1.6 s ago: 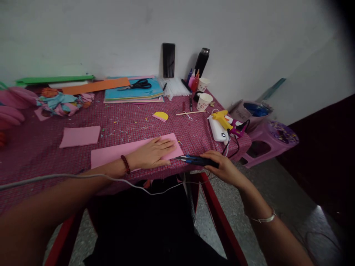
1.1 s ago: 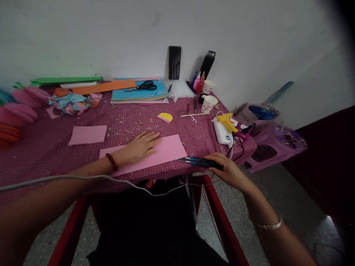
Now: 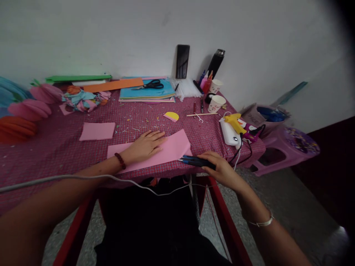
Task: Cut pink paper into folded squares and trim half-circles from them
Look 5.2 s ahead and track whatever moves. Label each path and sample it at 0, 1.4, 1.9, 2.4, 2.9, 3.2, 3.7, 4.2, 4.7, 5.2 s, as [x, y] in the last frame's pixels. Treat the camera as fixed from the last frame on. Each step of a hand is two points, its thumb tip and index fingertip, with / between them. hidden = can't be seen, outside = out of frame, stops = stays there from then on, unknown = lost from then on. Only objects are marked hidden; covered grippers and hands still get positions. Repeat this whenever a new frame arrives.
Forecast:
blue and black utility knife: [198, 162] [190, 165] [185, 165] [181, 165] [188, 170] [194, 168] [195, 164] [175, 166] [172, 168] [168, 170]
left hand: [163, 149]/[167, 139] [144, 154]/[151, 145] stops
right hand: [203, 165]/[196, 157] [197, 168]/[189, 159] [191, 168]/[184, 160] [187, 169]/[180, 160] [197, 174]/[189, 165] [203, 172]/[197, 163] [200, 169]/[195, 159] [180, 170]/[174, 161] [177, 172]/[171, 163] [174, 174]/[168, 165]

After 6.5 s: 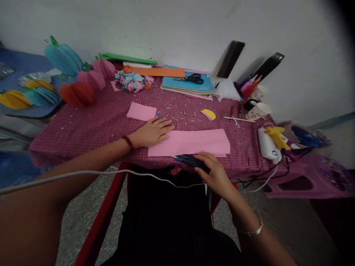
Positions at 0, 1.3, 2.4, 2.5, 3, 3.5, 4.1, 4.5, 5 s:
blue and black utility knife: [192, 162] [182, 165] [238, 141] [235, 143] [241, 148] stops
pink paper strip: [189, 143] [188, 143] [188, 142] [187, 142] [188, 141] [189, 139] [193, 137] [189, 140] [194, 137]
left hand: [169, 136]/[174, 127] [168, 137]/[174, 128] [173, 153]/[179, 139] [173, 159]/[180, 143] [174, 152]/[177, 138] [175, 151]/[178, 139] [165, 140]/[171, 136] [157, 147]/[165, 142] [151, 134]/[151, 129]
right hand: [197, 166]/[193, 157] [190, 169]/[184, 159] [240, 149]/[243, 142] [239, 150]/[240, 143] [222, 155]/[222, 143] [215, 152]/[215, 140] [221, 150]/[222, 140] [220, 151]/[221, 140] [222, 148]/[222, 140]

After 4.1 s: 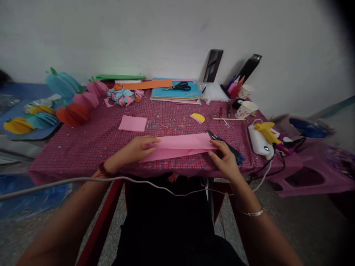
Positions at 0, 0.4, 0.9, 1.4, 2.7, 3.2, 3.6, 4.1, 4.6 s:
pink paper strip: [180, 142] [178, 145] [182, 142] [176, 156] [174, 159] [174, 166] [177, 156] [181, 163] [182, 155]
left hand: [154, 148]/[160, 143] [147, 156]/[154, 149] [139, 144]/[140, 139] [145, 148]/[145, 137] [134, 154]/[132, 155] [132, 168]/[134, 169] [134, 160]/[138, 158] [164, 190]/[175, 190] [151, 184]/[160, 180]
right hand: [209, 152]/[209, 142] [209, 152]/[209, 142] [211, 150]/[210, 142] [216, 153]/[212, 140] [210, 177]/[208, 174] [213, 175]/[213, 168] [217, 166]/[219, 151] [203, 143]/[200, 139] [201, 143]/[201, 138]

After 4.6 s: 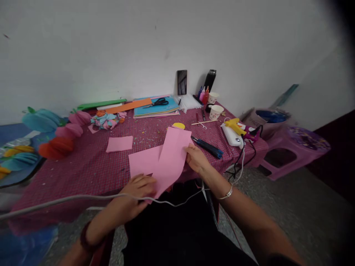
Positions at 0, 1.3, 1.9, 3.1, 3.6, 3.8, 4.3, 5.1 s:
pink paper strip: [170, 162] [162, 157] [161, 154] [163, 152] [164, 156] [165, 157] [165, 160] [168, 162]
left hand: [146, 196]/[154, 190] [112, 170]/[118, 158] [159, 167]/[164, 167] [153, 152]/[154, 149] [154, 155]/[155, 151] [155, 156]/[156, 151] [156, 158]/[157, 154] [151, 155]/[151, 155]
right hand: [183, 148]/[183, 143] [171, 139]/[171, 134] unknown

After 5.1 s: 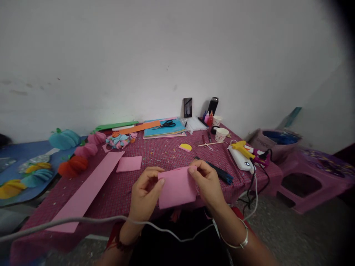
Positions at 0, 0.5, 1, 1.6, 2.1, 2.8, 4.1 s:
blue and black utility knife: [217, 171] [217, 171] [217, 171] [217, 171] [217, 171] [217, 171] [202, 180]
pink paper strip: [177, 187] [179, 190] [179, 190] [177, 193] [166, 176] stops
left hand: [162, 179]/[162, 178] [165, 180]/[170, 170] [170, 180]/[171, 178] [172, 172]/[167, 179] [164, 163]/[162, 165] [163, 162]/[161, 163] [162, 161]/[157, 163]
right hand: [189, 168]/[191, 173] [185, 172]/[186, 176] [185, 172]/[185, 177] [179, 181]/[177, 178] [169, 193]/[163, 176] [173, 210]/[166, 190] [212, 185]/[203, 176]

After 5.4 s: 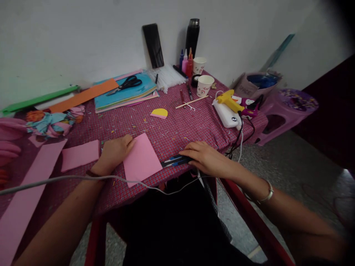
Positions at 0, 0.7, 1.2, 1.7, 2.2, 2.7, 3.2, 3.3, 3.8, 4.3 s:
blue and black utility knife: [180, 160] [181, 163] [180, 163] [179, 164] [177, 166] [171, 171] [165, 176] [164, 176] [163, 182] [187, 147]
left hand: [135, 142]/[128, 144] [134, 143]/[134, 139] [143, 157]/[145, 146] [149, 167]/[146, 145] [149, 166]/[146, 146] [147, 164]/[147, 146] [145, 163]/[146, 146] [145, 163]/[146, 146] [145, 163]/[146, 146] [117, 147]/[122, 153]
right hand: [189, 162]/[178, 155] [190, 165]/[179, 158] [190, 164]/[178, 158] [188, 164]/[174, 159] [186, 166]/[173, 160] [181, 171]/[168, 165] [177, 176]/[164, 170] [177, 176]/[163, 170] [180, 176]/[166, 170] [173, 166]/[163, 154]

